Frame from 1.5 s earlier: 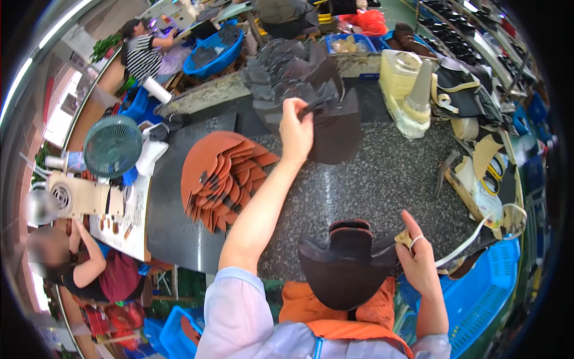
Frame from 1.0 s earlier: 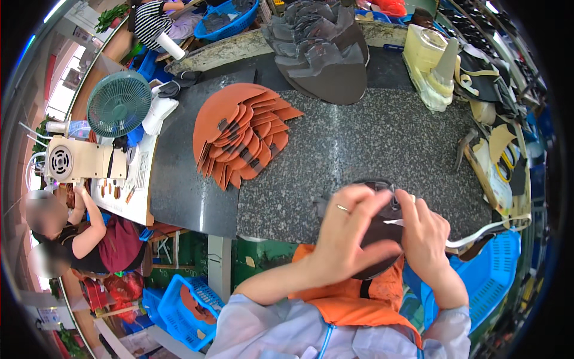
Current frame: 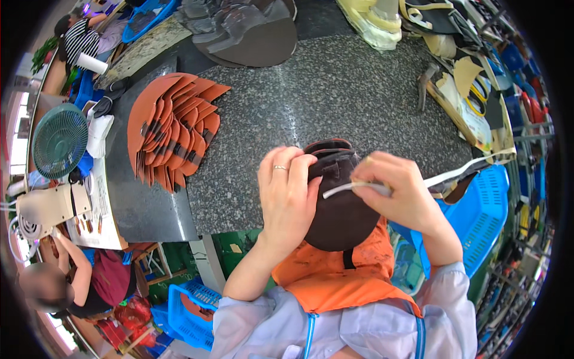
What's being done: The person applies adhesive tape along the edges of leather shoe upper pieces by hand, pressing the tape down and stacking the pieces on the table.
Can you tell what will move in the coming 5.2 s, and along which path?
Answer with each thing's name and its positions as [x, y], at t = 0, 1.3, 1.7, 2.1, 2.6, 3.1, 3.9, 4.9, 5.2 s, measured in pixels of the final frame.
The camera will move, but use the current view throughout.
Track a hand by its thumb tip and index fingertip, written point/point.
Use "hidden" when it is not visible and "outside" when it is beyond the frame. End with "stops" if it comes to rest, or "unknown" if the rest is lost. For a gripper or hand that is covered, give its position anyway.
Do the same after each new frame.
white adhesive tape strip: [432, 181] [439, 164] [443, 151] [406, 140] [409, 170] [442, 158] [447, 188] [397, 183] [392, 181]
leather shoe upper piece: [341, 205] [342, 203] [356, 210] [358, 203] [342, 205] [335, 196] hidden [290, 186] [290, 186]
small stack of leather shoe uppers: [327, 143] [327, 143] [327, 143] [327, 143] [327, 143] [327, 143] [282, 147] [267, 140] [260, 148]
left hand: [310, 177]/[306, 160] [309, 179]/[311, 152] [327, 205]/[345, 187] [338, 201]/[349, 177] [334, 207]/[333, 195] [300, 197]/[292, 163] [293, 214]/[295, 176] [266, 172]/[268, 155] [220, 143]/[219, 125]
right hand: [359, 190]/[362, 181] [355, 169]/[370, 165] [362, 143]/[371, 142] [337, 147]/[334, 133] [343, 201]/[342, 189] [378, 189]/[374, 169] [394, 180]/[388, 148] [338, 195]/[338, 189] [330, 194]/[332, 189]

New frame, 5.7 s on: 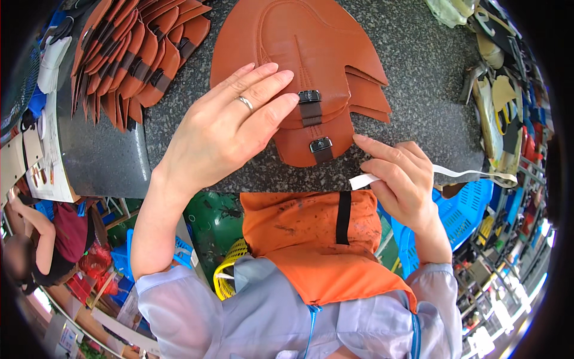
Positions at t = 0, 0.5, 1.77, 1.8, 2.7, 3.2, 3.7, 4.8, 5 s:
white adhesive tape strip: [441, 171] [440, 171] [437, 192] [437, 192] [455, 190] [475, 185] [474, 193] [466, 189] [474, 199]
leather shoe upper piece: [309, 139] [309, 139] [309, 139] [309, 139] [370, 173] [391, 205] [392, 216] [326, 146] [318, 144]
small stack of leather shoe uppers: [291, 58] [301, 77] hidden hidden hidden hidden hidden hidden hidden
left hand: [266, 125]/[291, 95] [279, 163]/[307, 107] unknown
right hand: [367, 176]/[372, 168] [365, 181]/[373, 173] [363, 166]/[371, 164] [363, 166]/[371, 163] [396, 141]/[403, 132] [393, 167]/[410, 147] [399, 173]/[404, 156] [357, 207]/[362, 176] [360, 201]/[364, 174]

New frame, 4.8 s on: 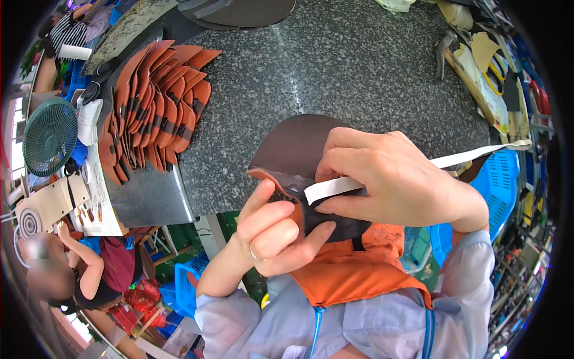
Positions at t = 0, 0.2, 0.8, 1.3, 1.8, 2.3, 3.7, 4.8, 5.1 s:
white adhesive tape strip: [444, 162] [456, 169] [407, 141] [440, 164] [459, 169] [455, 162] [473, 195] [474, 183] [471, 186]
leather shoe upper piece: [303, 160] [298, 159] [298, 147] [43, 152] [112, 144] hidden hidden hidden hidden
large pile of dark leather uppers: [235, 11] [235, 11] [235, 11] [235, 11] [235, 11] [235, 11] [306, 40] [304, 51] [304, 51]
left hand: [316, 217]/[327, 231] [313, 213]/[323, 225] [298, 205]/[305, 198] [80, 153]/[78, 138] [129, 163]/[112, 139] [119, 153]/[110, 117] [233, 15]/[200, 13] [334, 165]/[344, 125] [330, 148]/[339, 118]
right hand: [338, 203]/[335, 176] [338, 197]/[340, 174] [322, 152]/[325, 140] [362, 130]/[354, 116] [377, 123]/[374, 132] [369, 121]/[364, 117] [409, 144]/[399, 149] [362, 160]/[370, 156] [362, 144]/[382, 138]

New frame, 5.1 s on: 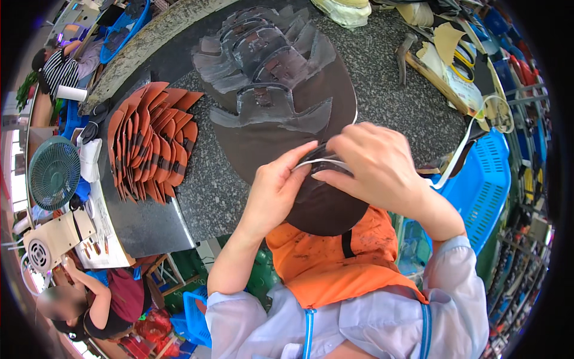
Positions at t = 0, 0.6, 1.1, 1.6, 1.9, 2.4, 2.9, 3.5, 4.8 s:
white adhesive tape strip: [443, 179] [428, 176] [434, 163] [441, 141] [416, 158] [425, 149] [425, 158] [430, 138] [407, 140]
leather shoe upper piece: [325, 197] [313, 189] [321, 181] [311, 190] [307, 185] [309, 190] [311, 187] [330, 187] [316, 203]
left hand: [305, 168]/[311, 140] [287, 178]/[283, 144] [280, 183]/[269, 148] [268, 195]/[264, 150] [272, 188]/[257, 150] [284, 183]/[277, 148] [280, 181]/[276, 150] [321, 209]/[331, 196] [254, 115]/[245, 104]
right hand: [329, 160]/[346, 152] [329, 190]/[329, 175] [335, 138]/[318, 147] [316, 179]/[311, 177] [313, 170]/[316, 175] [339, 193]/[339, 177] [314, 154]/[332, 151] [314, 160]/[313, 141] [343, 161]/[329, 144]

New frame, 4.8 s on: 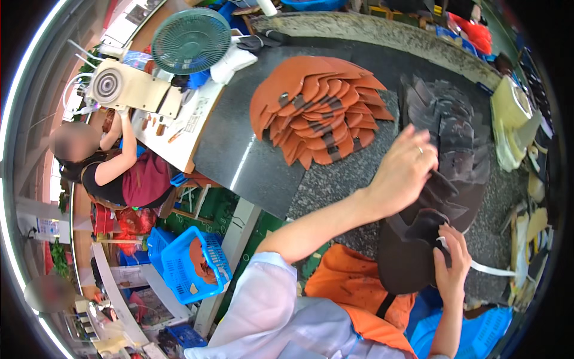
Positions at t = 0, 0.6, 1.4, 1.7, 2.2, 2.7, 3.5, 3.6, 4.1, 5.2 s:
white adhesive tape strip: [483, 268] [500, 296] [481, 299] [486, 305] [480, 272] [488, 301] [447, 243] [444, 245] [432, 250] [476, 276]
leather shoe upper piece: [444, 196] [422, 247] [406, 263] [411, 268] [412, 262] [417, 270] [417, 261] stops
left hand: [427, 175]/[433, 165] [421, 229]/[430, 215] [419, 228]/[430, 214] [422, 237]/[436, 223] [412, 239]/[427, 218] [424, 236]/[434, 220] [425, 227]/[431, 210] [425, 228]/[430, 212] [419, 235]/[428, 217] [411, 236]/[422, 223]
right hand: [439, 250]/[443, 232] [491, 244]/[509, 222] [426, 257]/[426, 253] [432, 265]/[436, 264] [427, 238]/[434, 237] [452, 241]/[453, 245] [464, 261]/[469, 269] [460, 274]/[468, 279] [416, 329]/[436, 310] [438, 230]/[444, 240]

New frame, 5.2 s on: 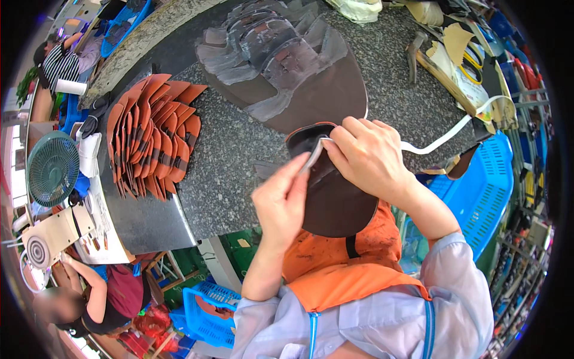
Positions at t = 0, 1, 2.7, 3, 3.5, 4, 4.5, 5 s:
white adhesive tape strip: [417, 151] [401, 154] [428, 133] [350, 173] [341, 166] [446, 151] [411, 124] [415, 148]
leather shoe upper piece: [334, 193] [336, 199] hidden hidden hidden [316, 146] stops
leather shoe upper piece: [316, 90] [316, 90] [333, 198] [332, 186] [334, 191] [353, 187] [352, 191] [339, 201]
left hand: [303, 173]/[302, 152] [325, 194]/[328, 177] [312, 173]/[315, 144] [291, 161]/[292, 137] [293, 169]/[295, 145] [326, 201]/[335, 178] [326, 186]/[335, 166] [322, 195]/[328, 182]
right hand: [327, 144]/[344, 147] [334, 189]/[336, 177] [354, 159]/[318, 124] [421, 182]/[413, 164] [343, 179]/[358, 163] [354, 123]/[358, 113] [329, 139]/[328, 127] [340, 189]/[338, 174]

